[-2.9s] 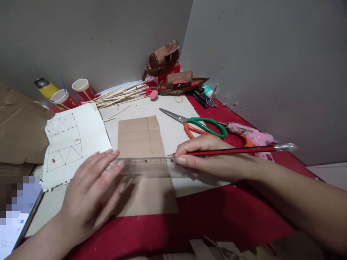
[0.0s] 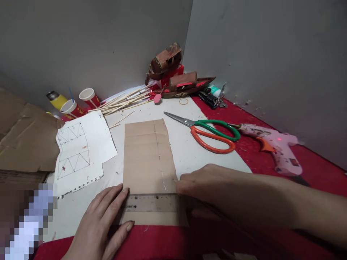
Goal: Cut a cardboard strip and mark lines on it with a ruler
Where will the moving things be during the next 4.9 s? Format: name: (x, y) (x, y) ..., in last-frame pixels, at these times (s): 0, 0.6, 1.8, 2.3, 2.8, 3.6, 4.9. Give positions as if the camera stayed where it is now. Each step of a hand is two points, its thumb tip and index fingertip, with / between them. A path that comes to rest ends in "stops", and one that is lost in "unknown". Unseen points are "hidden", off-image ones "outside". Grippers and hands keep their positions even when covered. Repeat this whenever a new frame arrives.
clear plastic ruler: (158, 203) (147, 176) (142, 154) (142, 155) (142, 153) (141, 154) (144, 156)
red and black pencil: hidden (230, 229) (197, 181) (198, 182) (199, 176) (249, 172) (184, 203)
left hand: (127, 220)/(128, 190) (142, 168)/(144, 169) (139, 150)/(139, 137) (145, 163)/(147, 142) (147, 165)/(147, 143) (148, 166)/(147, 144) (150, 167)/(149, 146)

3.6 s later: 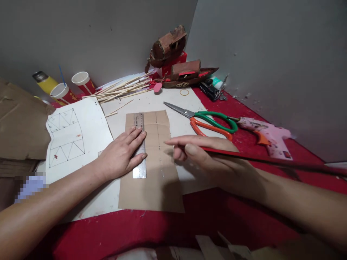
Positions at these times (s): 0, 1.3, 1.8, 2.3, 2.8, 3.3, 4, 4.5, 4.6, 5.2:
clear plastic ruler: (139, 144) (141, 146) (141, 146) (141, 146) (142, 145) (141, 146) (129, 143) (125, 145) stops
red and black pencil: (252, 157) (182, 190) (179, 198) (183, 200) (187, 201) (189, 199) (205, 178) (195, 171) (195, 168) (231, 165)
left hand: (146, 156)/(145, 134) (147, 156)/(146, 135) (148, 156)/(146, 136) (148, 157)/(146, 136) (148, 156)/(147, 136) (147, 157)/(146, 136) (135, 151)/(134, 132) (131, 154)/(129, 134) (131, 154)/(129, 135) (131, 155)/(132, 140)
right hand: (180, 145)/(165, 146) (144, 183)/(147, 191) (141, 186)/(143, 192) (145, 183)/(147, 193) (149, 183)/(151, 194) (149, 182)/(153, 193) (166, 147)/(158, 147) (164, 147)/(160, 139) (164, 147)/(160, 138) (176, 140)/(167, 130)

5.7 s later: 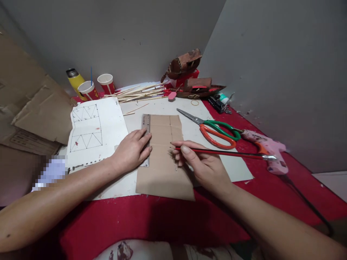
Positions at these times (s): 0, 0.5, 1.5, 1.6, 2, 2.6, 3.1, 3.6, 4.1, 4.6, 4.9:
clear plastic ruler: (145, 139) (144, 141) (145, 141) (146, 142) (146, 142) (146, 142) (146, 141) (145, 141) (145, 139) (145, 132) (162, 140)
red and black pencil: (222, 152) (217, 149) (185, 168) (179, 173) (177, 177) (180, 189) (180, 190) (237, 155) (220, 136) (217, 129) (216, 130)
left hand: (150, 147)/(151, 136) (150, 148)/(150, 136) (150, 149)/(151, 138) (151, 150)/(151, 138) (151, 150)/(151, 138) (151, 150)/(151, 138) (151, 150)/(151, 138) (150, 149)/(151, 138) (150, 145)/(146, 125) (150, 131)/(147, 124) (164, 137)/(163, 131)
right hand: (181, 146)/(171, 144) (180, 142)/(169, 145) (153, 172)/(154, 177) (151, 173)/(152, 179) (149, 171)/(146, 177) (152, 177)/(147, 182) (154, 177)/(150, 182) (177, 144)/(174, 145) (191, 130)/(183, 130) (194, 126)/(186, 126) (194, 124)/(186, 124)

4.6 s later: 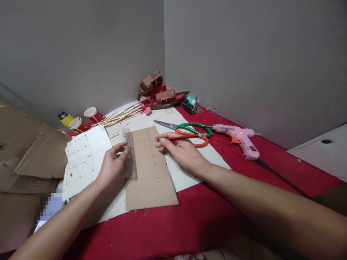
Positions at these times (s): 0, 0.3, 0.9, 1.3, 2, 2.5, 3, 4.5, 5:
clear plastic ruler: (127, 152) (143, 156) (143, 156) (144, 156) stops
red and black pencil: (179, 137) (180, 137) (180, 139) (180, 140) (180, 140) (181, 140) (181, 140) (189, 182) (190, 181)
left hand: (130, 150)/(129, 144) (142, 153)/(143, 147) (140, 155)/(144, 150) (147, 156)/(149, 145) stops
right hand: (160, 138)/(156, 139) (161, 137)/(156, 138) (159, 138)/(155, 139) (159, 139)/(155, 139) (159, 141)/(154, 140) (160, 141)/(155, 141) (160, 141)/(155, 141) (159, 180)/(156, 185) (160, 179)/(158, 184)

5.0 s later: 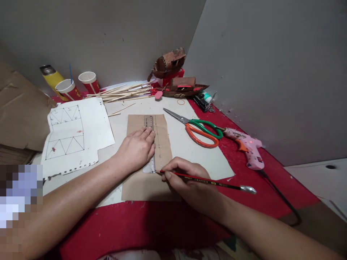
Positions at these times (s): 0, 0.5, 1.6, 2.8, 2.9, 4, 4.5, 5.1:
clear plastic ruler: (149, 143) (149, 143) (149, 143) (149, 144) (149, 144) (149, 144) (148, 143) (141, 133)
red and black pencil: (206, 181) (217, 178) (205, 150) (200, 191) (199, 191) (199, 201) (234, 185) (182, 153)
left hand: (153, 144)/(154, 133) (153, 144)/(154, 133) (151, 143)/(154, 131) (155, 145)/(154, 133) (154, 145)/(154, 133) (154, 145)/(154, 133) (153, 144)/(153, 133) (142, 141)/(138, 131)
right hand: (168, 173)/(163, 177) (172, 169)/(170, 173) (170, 151)/(170, 153) (163, 178)/(157, 181) (163, 178)/(157, 181) (166, 177)/(163, 184) (187, 153)/(178, 148) (174, 140)/(169, 131)

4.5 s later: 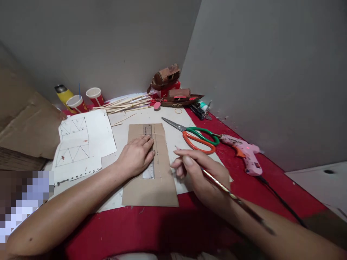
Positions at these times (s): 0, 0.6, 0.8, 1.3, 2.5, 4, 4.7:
clear plastic ruler: (148, 150) (141, 141) (135, 147) (126, 151) (146, 167) (158, 179) (152, 186)
red and black pencil: (222, 188) (180, 159) (174, 157) (175, 159) (202, 162) (230, 175) (206, 166)
left hand: (153, 151)/(152, 141) (142, 149)/(139, 139) (133, 159)/(130, 149) (121, 162)/(122, 153) (130, 179)/(132, 167) (120, 196)/(131, 179) (136, 209)/(131, 220)
right hand: (181, 159)/(173, 155) (171, 147)/(166, 139) (169, 150)/(164, 140) (165, 152)/(159, 141) (172, 157)/(169, 153) (181, 172)/(178, 165) (157, 147)/(153, 143)

